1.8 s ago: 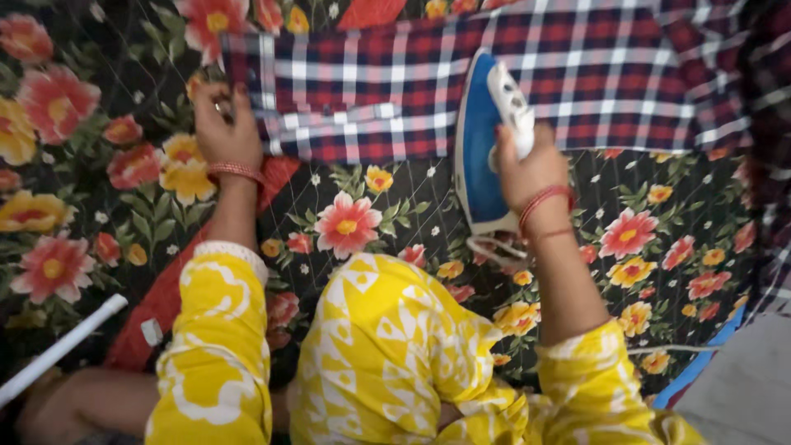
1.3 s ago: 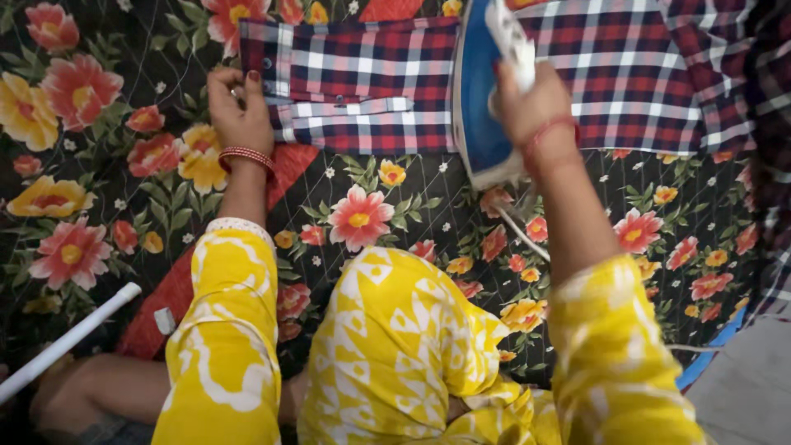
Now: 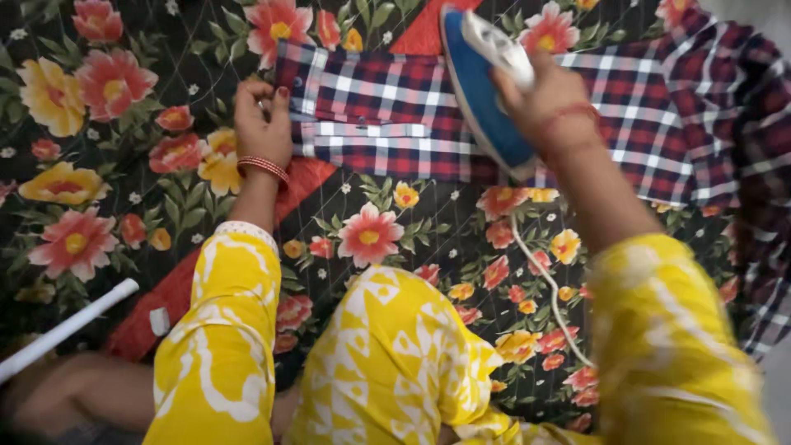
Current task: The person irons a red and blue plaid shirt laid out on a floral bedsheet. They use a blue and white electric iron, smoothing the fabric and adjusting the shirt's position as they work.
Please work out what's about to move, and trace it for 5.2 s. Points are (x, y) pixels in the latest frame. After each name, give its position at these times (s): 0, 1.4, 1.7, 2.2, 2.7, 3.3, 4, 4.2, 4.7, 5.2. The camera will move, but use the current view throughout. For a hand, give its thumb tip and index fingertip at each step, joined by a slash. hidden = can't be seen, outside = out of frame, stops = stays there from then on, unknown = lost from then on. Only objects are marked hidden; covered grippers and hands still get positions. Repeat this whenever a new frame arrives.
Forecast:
blue and white electric iron: (487, 87) (402, 111) (542, 128) (434, 127) (444, 161) (479, 162) (463, 171) (400, 170) (420, 177) (567, 183)
left hand: (283, 88)/(271, 91) (287, 96)/(277, 100) (289, 99)/(278, 103) (290, 97)/(278, 103) (289, 99)/(278, 105) (287, 101)/(275, 108) (288, 98)/(275, 105) (290, 97)/(276, 103) (285, 101)/(273, 108) (284, 101)/(271, 107)
right hand: (498, 76)/(527, 65) (412, 111)/(431, 79) (544, 130)/(576, 97) (446, 132)/(470, 106) (466, 179)/(487, 154) (488, 179)/(510, 145) (474, 190)/(497, 164) (410, 188)/(432, 156) (429, 192)/(452, 168) (569, 197)/(596, 169)

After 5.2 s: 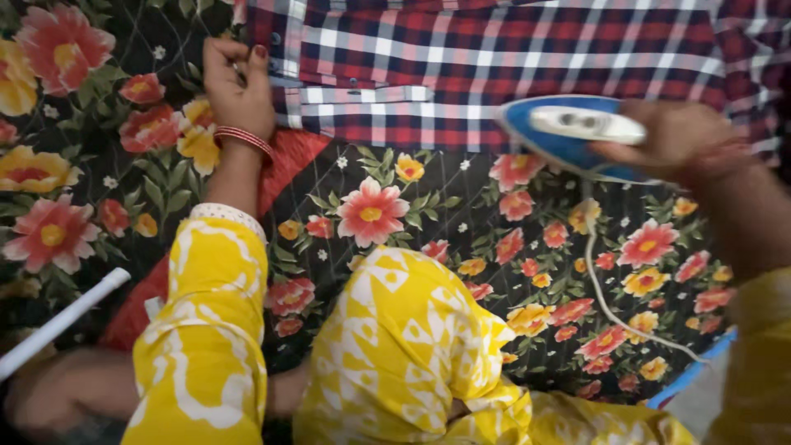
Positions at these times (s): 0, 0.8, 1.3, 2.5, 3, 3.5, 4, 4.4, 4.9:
blue and white electric iron: (583, 133) (571, 135) (382, 88) (605, 91) (450, 93) (694, 76) (481, 92) (733, 136) (667, 33)
left hand: (260, 48)/(246, 57) (256, 43)/(243, 54) (255, 47)/(242, 54) (257, 46)/(243, 56) (257, 46)/(244, 52) (257, 47)/(244, 55) (261, 30)/(221, 14) (556, 119)/(535, 56) (561, 131)/(540, 56)
right hand: (585, 151)/(616, 116) (578, 146)/(615, 117) (399, 98)/(429, 69) (617, 74)/(646, 71) (452, 82)/(481, 79) (718, 51)/(742, 55) (493, 95)/(518, 88) (745, 132)/(773, 130) outside

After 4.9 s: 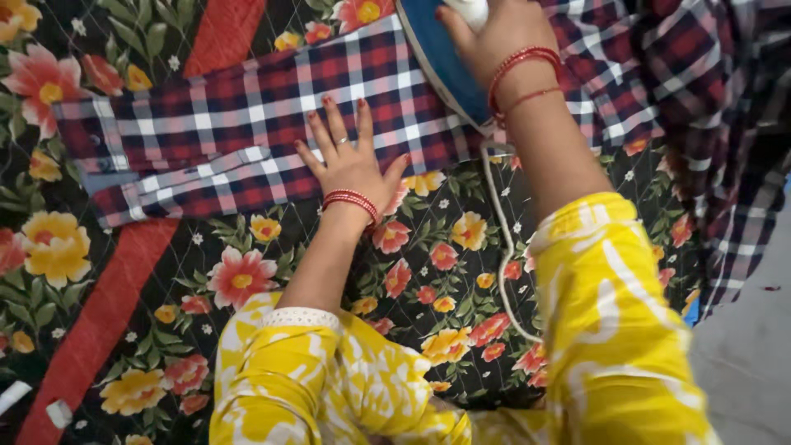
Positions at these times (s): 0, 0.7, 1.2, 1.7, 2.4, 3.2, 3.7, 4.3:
blue and white electric iron: (452, 49) (495, 72) (525, 131) (521, 76) (390, 85) (521, 75) (202, 61) (523, 78)
left hand: (407, 159)/(358, 99) (400, 167)/(366, 95) (382, 150)/(382, 92) (395, 176)/(377, 97) (339, 105)/(301, 38) (250, 78)/(196, 31) (236, 79)/(184, 35) (218, 69)/(166, 36)
right hand: (442, 10)/outside (493, 53)/(530, 46) (530, 133)/(563, 132) (524, 81)/(561, 70) (393, 85)/(415, 63) (525, 51)/(528, 65) (241, 110)/(265, 97) (537, 61)/(543, 62)

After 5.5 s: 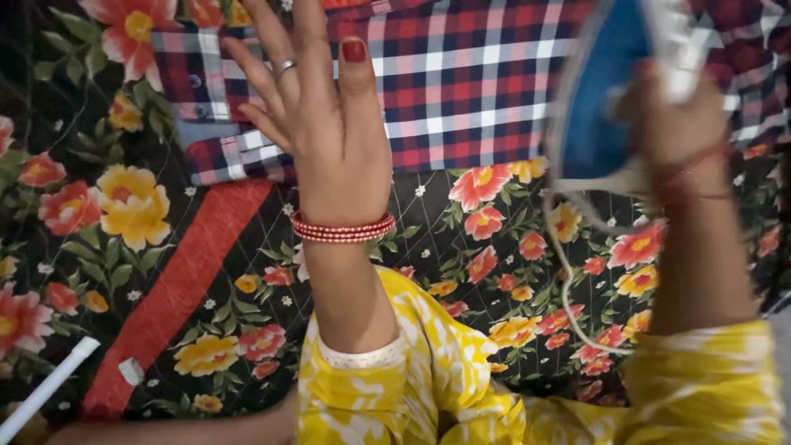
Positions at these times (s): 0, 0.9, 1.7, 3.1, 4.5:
blue and white electric iron: (618, 93) (711, 129) (630, 136) (297, 136) (366, 234)
left hand: (350, 65)/(305, 5) (436, 104)/(400, 29) (320, 94)/(282, 36) (177, 141)/(162, 140) (173, 213)/(131, 187)
right hand: (643, 66)/(645, 78) (748, 104)/(742, 112) (651, 102)/(678, 102) (285, 116)/(330, 103) (383, 242)/(385, 219)

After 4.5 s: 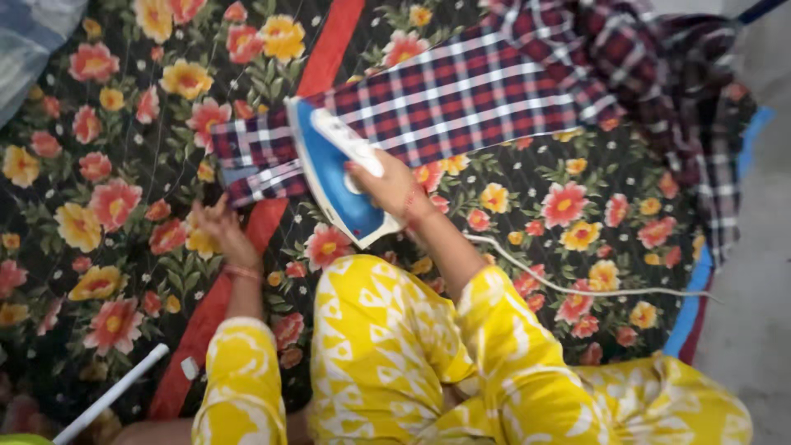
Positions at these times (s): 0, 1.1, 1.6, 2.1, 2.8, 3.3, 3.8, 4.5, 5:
blue and white electric iron: (341, 171) (675, 271) outside outside (572, 106) (593, 96) (543, 83) (624, 157) (648, 252)
left hand: (220, 210)/(194, 200) (526, 332)/(533, 303) (671, 395)/(646, 375) outside (470, 178)/(451, 144) (472, 167)/(457, 131) (468, 166)/(453, 130) (470, 174)/(457, 141) (474, 214)/(464, 176)
right hand: (350, 167)/(353, 166) (634, 285)/(655, 271) outside unknown

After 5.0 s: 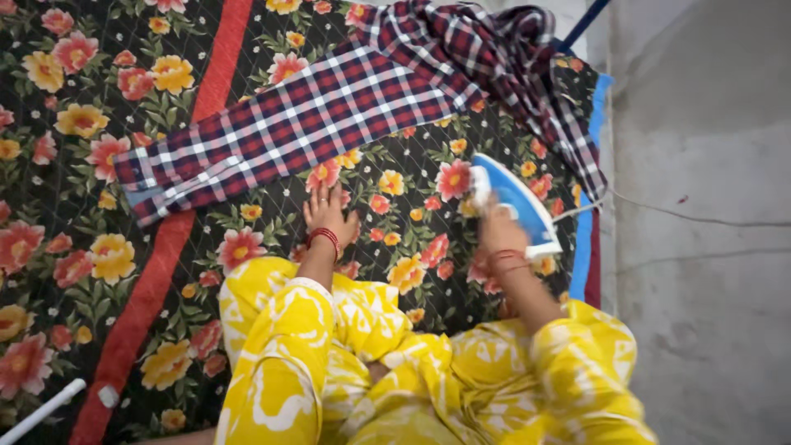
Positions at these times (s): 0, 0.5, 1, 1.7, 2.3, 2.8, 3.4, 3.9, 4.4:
blue and white electric iron: (510, 204) (442, 249) (434, 264) stops
red and blue plaid shirt: (420, 68) (420, 68) (420, 68) (402, 58) (297, 135) (282, 153) (267, 123) (302, 128) (320, 111)
left hand: (354, 214)/(335, 183) (350, 219)/(336, 197) (339, 210)/(317, 185) (268, 145)/(261, 125) (158, 143)/(128, 132) (377, 190)/(379, 157) (364, 157)/(377, 134) (202, 129)/(170, 96) (166, 26)/(211, 9)
right hand: (491, 220)/(492, 197) (419, 286)/(414, 263) (376, 241)/(376, 206) (349, 170)/(361, 143) (429, 180)/(433, 167) (469, 182)/(467, 173) (462, 180)/(462, 165) (551, 109)/(549, 87) (540, 89)/(543, 72)

